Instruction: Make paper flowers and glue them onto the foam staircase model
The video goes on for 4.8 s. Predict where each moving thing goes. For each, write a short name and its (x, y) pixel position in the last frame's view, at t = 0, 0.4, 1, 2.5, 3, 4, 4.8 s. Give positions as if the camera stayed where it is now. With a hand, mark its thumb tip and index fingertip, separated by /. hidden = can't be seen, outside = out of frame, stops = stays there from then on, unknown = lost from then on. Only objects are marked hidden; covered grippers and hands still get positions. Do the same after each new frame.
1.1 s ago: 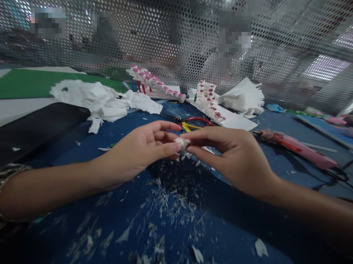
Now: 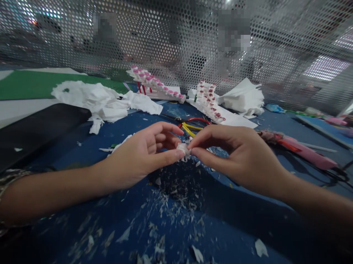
small white paper flower: (183, 150) (182, 155) (184, 159) (180, 148) (176, 142) (178, 150) (182, 147)
thin white tissue strip: hidden hidden hidden (196, 154) (213, 171) hidden hidden
left hand: (186, 151)/(183, 136) (187, 160)/(184, 142) (188, 163)/(184, 144) (181, 152)/(181, 139) (181, 143)/(185, 134) (182, 150)/(187, 148) (185, 147)/(184, 146)
right hand: (195, 152)/(191, 156) (187, 156)/(182, 153) (191, 154)/(178, 156) (213, 166)/(211, 169) (236, 180)/(235, 185) (199, 182)/(204, 189) (203, 151)/(204, 156)

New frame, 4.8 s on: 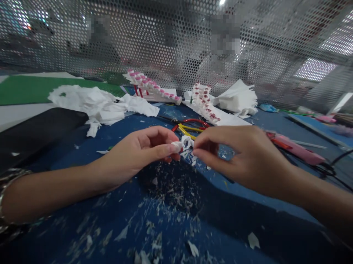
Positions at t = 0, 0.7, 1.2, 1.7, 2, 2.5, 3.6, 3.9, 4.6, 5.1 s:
small white paper flower: (177, 147) (177, 145) (179, 148) (182, 155) (184, 159) (184, 160) (184, 166) (183, 166) (185, 161) (184, 159)
pink hot glue gun: (292, 147) (279, 138) (270, 120) (249, 132) (242, 134) (243, 134) (274, 136) (275, 137) (278, 141) (278, 141)
left hand: (180, 146)/(179, 146) (178, 147)/(179, 145) (181, 150)/(180, 145) (184, 158)/(180, 154) (185, 162)/(182, 157) (186, 163)/(182, 158) (188, 170)/(182, 165) (187, 170)/(183, 165) (186, 165)/(182, 157) (185, 166)/(180, 156)
right hand: (197, 150)/(197, 154) (271, 139)/(283, 152) (266, 142)/(290, 146) (245, 156)/(257, 149) (241, 155)/(250, 147) (242, 153)/(248, 146) (268, 137)/(275, 148) (240, 154)/(226, 146) (191, 166)/(183, 161) (194, 165)/(186, 162)

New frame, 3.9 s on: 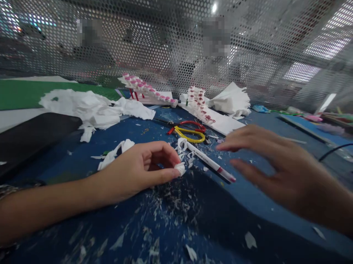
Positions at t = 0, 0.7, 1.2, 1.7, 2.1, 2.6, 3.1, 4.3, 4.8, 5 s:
small white paper flower: (180, 169) (181, 164) (180, 162) (181, 163) (181, 164) (181, 164) (182, 165) (185, 177) (182, 181) (182, 178)
left hand: (184, 173)/(179, 168) (182, 168)/(179, 159) (182, 169)/(176, 159) (183, 168)/(178, 159) (183, 169)/(177, 158) (183, 167)/(178, 157) (184, 169)/(180, 158) (187, 179)/(186, 153) (186, 183)/(185, 155) (188, 181)/(185, 155)
right hand: (234, 155)/(221, 148) (187, 168)/(179, 164) (191, 167)/(183, 165) (189, 167)/(182, 161) (188, 166)/(182, 164) (187, 170)/(180, 161) (185, 175)/(179, 158) (177, 180)/(177, 178) (179, 187)/(176, 183) (178, 186)/(175, 176)

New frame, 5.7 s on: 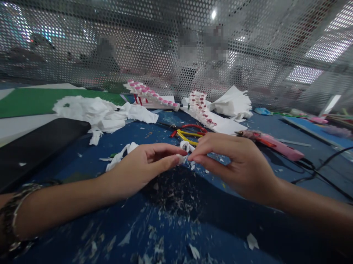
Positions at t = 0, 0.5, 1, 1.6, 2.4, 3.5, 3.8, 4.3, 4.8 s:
small white paper flower: (184, 158) (186, 166) (195, 155) (189, 162) (187, 171) (182, 169) (186, 174) (188, 179) (187, 180)
left hand: (184, 158)/(187, 154) (185, 164)/(189, 156) (179, 156)/(181, 148) (174, 148)/(182, 149) (188, 173)/(185, 171) (187, 171)/(181, 173) (188, 176)/(181, 178) (190, 179)/(181, 178) (191, 187)/(182, 184)
right hand: (195, 158)/(191, 163) (183, 170)/(179, 165) (193, 159)/(188, 154) (192, 165)/(185, 160) (186, 175)/(180, 176) (184, 173)/(172, 167) (183, 175)/(173, 170) (181, 180)/(173, 174) (181, 187)/(173, 179)

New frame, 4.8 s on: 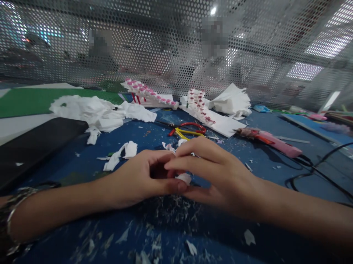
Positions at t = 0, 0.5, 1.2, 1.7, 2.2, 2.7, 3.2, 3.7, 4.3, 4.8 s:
small white paper flower: (184, 178) (183, 182) (186, 181) (187, 179) (183, 167) (182, 171) (180, 165) (180, 165) (189, 172) (183, 167)
left hand: (188, 184)/(179, 182) (186, 189)/(179, 183) (187, 186)/(179, 182) (190, 184)/(181, 183) (186, 172)/(180, 175) (185, 174)/(177, 180) (183, 171)/(180, 174) (184, 169)/(178, 175) (187, 167)/(184, 176) (185, 174)/(189, 172)
right hand: (178, 185)/(170, 177) (181, 190)/(168, 181) (184, 185)/(175, 185) (181, 185)/(179, 182) (181, 186)/(174, 167) (187, 169)/(181, 170) (188, 168)/(187, 170) (188, 176)/(184, 176) (183, 178)/(183, 173) (182, 172)/(173, 162)

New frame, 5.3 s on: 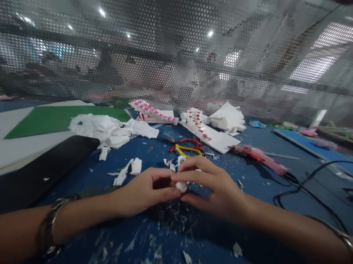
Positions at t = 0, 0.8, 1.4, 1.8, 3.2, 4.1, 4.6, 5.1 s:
small white paper flower: (181, 187) (181, 192) (182, 196) (183, 198) (181, 177) hidden hidden hidden
pink hot glue gun: (260, 158) (260, 158) (289, 149) (297, 163) stops
foam staircase with dark red and white flowers: (196, 124) (196, 124) (196, 124) (196, 124) (201, 138) (181, 163) (181, 162) (187, 158)
left hand: (184, 193)/(182, 195) (190, 199)/(181, 198) (191, 203)/(182, 201) (191, 202)/(183, 202) (185, 187)/(181, 177) (174, 181)/(167, 188) (179, 185)/(174, 183) (189, 181)/(183, 180)
right hand: (182, 194)/(173, 183) (256, 154)/(255, 150) (290, 154)/(287, 163) unknown

